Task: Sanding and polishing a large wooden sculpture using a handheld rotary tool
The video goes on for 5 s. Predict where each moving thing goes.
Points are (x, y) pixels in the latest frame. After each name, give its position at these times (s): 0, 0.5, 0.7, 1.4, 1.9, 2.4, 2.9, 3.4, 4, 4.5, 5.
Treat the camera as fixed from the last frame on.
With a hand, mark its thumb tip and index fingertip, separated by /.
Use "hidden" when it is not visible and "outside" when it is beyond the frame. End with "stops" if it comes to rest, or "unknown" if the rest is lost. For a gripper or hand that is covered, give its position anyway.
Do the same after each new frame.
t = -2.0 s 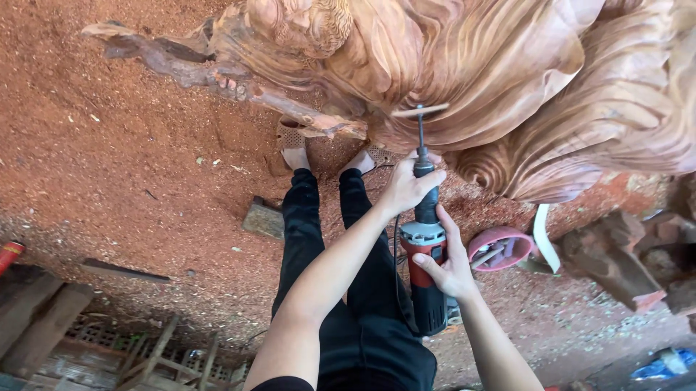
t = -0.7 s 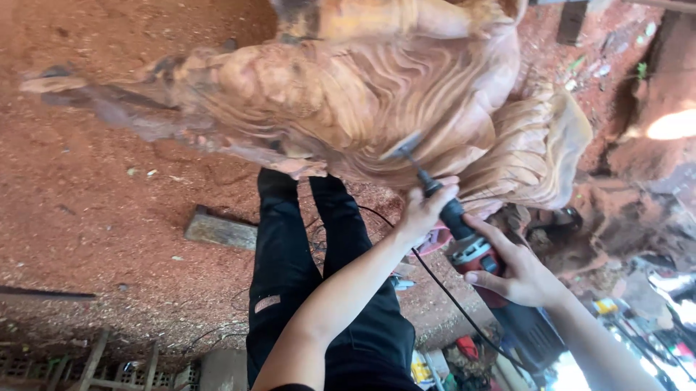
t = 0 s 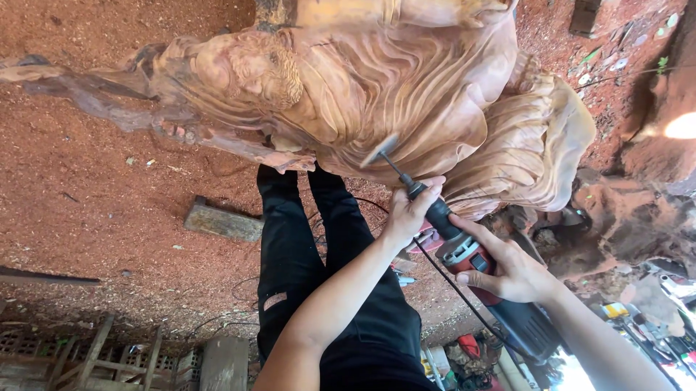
red and black rotary grinder with sanding disc: (470, 261) (474, 260) (487, 250) (496, 244) (528, 219) (547, 200) (552, 200) (562, 189) (559, 195) (551, 210) (562, 204)
left hand: (441, 187)/(444, 180) (451, 183)/(452, 181) (458, 178)/(459, 181) (468, 174)/(473, 172) (499, 138)/(505, 150) (500, 125)/(505, 131) (492, 132)/(506, 136) (512, 113)/(523, 121) (504, 123)/(518, 131) (502, 133)/(511, 136) (528, 311)/(551, 338)
right hand: (459, 282)/(453, 218) (460, 278)/(455, 211) (479, 268)/(468, 205) (494, 261)/(484, 201) (525, 236)/(517, 170) (546, 220)/(525, 153) (548, 222)/(518, 156) (557, 210)/(538, 142) (554, 219)/(529, 150) (545, 234)/(525, 164) (550, 235)/(542, 153)

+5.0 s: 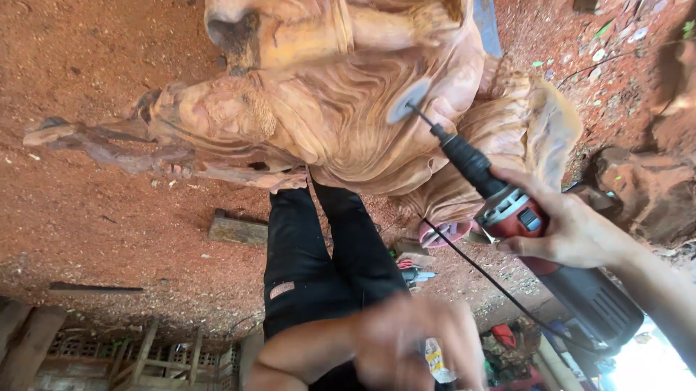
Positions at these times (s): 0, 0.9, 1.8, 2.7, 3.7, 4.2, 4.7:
red and black rotary grinder with sanding disc: (515, 219) (514, 212) (497, 236) (494, 248) (493, 245) (480, 242) (492, 245)
left hand: (414, 345)/(459, 361) (498, 125)/(492, 136) (473, 155)/(475, 165) (472, 169)/(469, 154) (479, 163)/(479, 159) (461, 159)/(466, 157) (465, 157)/(467, 151)
right hand: (506, 250)/(496, 171) (503, 237)/(506, 161) (484, 265)/(484, 188) (484, 275)/(483, 201) (521, 352)/(532, 274) (511, 365)/(528, 276) (542, 371)/(545, 282)

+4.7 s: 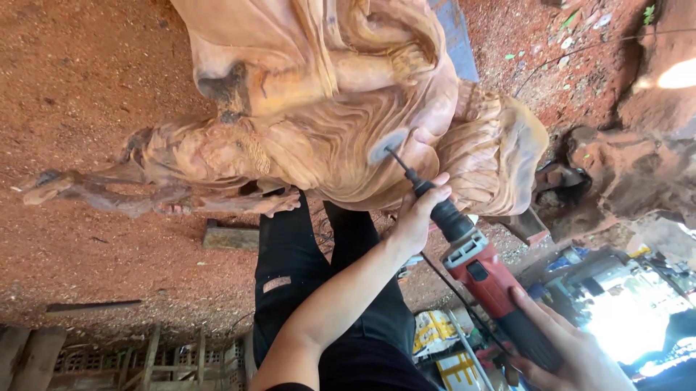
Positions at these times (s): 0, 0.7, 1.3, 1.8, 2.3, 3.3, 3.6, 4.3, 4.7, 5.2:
red and black rotary grinder with sanding disc: (473, 262) (498, 245) (495, 242) (514, 227) (512, 224) (487, 230) (473, 218) (478, 213) (492, 197) (495, 204)
left hand: (447, 188)/(448, 175) (460, 176)/(454, 166) (452, 174)/(449, 161) (463, 162)/(467, 170) (467, 151)/(469, 160) (451, 156)/(457, 147) (437, 143)/(437, 143) (428, 144)/(438, 155) (426, 140)/(433, 136) (426, 146)/(435, 142)
right hand: (516, 363)/(517, 291) (551, 347)/(547, 270) (544, 337)/(542, 262) (582, 323)/(593, 295) (500, 268)/(528, 185) (465, 264)/(507, 204) (451, 248)/(492, 191) (546, 272)/(567, 207) (613, 261)/(620, 212) (619, 271)/(630, 222)

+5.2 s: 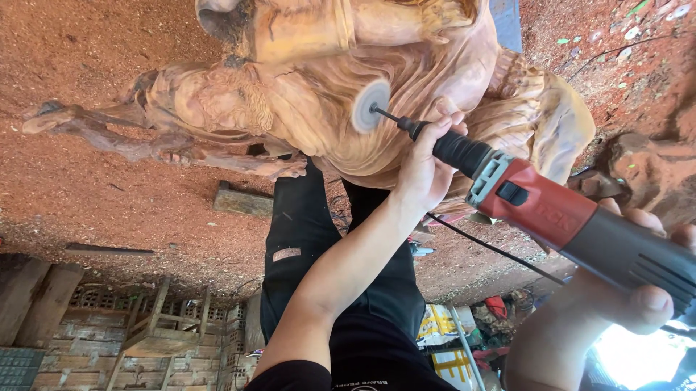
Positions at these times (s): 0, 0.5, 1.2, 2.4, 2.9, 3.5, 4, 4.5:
red and black rotary grinder with sanding disc: (518, 194) (515, 204) (506, 220) (489, 208) (496, 208) (506, 201) (521, 191) (525, 192)
left hand: (445, 119)/(457, 117) (441, 132)/(452, 143) (435, 152)/(455, 149) (448, 128)/(449, 136) (441, 134)/(450, 143) (444, 132)/(455, 141) stops
right hand: (660, 292)/(685, 235) (650, 302)/outside (632, 317)/(681, 293) (563, 310)/(610, 294) (584, 300)/(630, 278) (608, 284)/(649, 258) (631, 260)/(674, 230) (644, 258)/(684, 225)

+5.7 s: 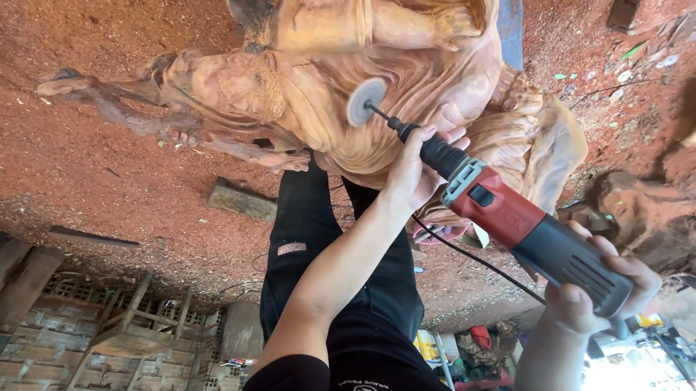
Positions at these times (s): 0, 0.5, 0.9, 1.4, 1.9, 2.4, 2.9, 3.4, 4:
red and black rotary grinder with sanding disc: (485, 199) (489, 203) (491, 210) (481, 234) (453, 219) (439, 218) (442, 241) (448, 209) (446, 213)
left hand: (432, 129)/(444, 139) (430, 137)/(439, 139) (428, 145)/(434, 148) (421, 172)/(430, 182) (418, 135)/(426, 149) (404, 141)/(414, 152) (393, 175)/(401, 186) (404, 136)/(411, 146) (401, 141)/(412, 143)
right hand: (572, 290)/(613, 267) (591, 286)/(631, 263) (595, 289)/(629, 266) (575, 310)/(612, 285) (507, 320)/(548, 303) (502, 320)/(548, 305) (526, 334)/(568, 309) (521, 298)/(562, 275) (517, 301)/(559, 279)

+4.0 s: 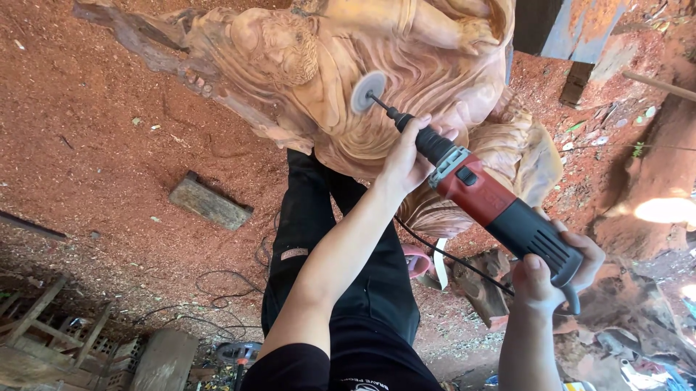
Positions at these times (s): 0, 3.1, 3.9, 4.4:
red and black rotary grinder with sanding disc: (467, 182) (180, 205) (195, 170) (215, 149)
left hand: (429, 116)/(436, 122) (198, 117)/(213, 115) (272, 167)/(272, 150) (277, 156)/(276, 131)
right hand: (536, 259)/(572, 241) outside/(136, 326) (174, 183)/(237, 173) (210, 153)/(254, 158)

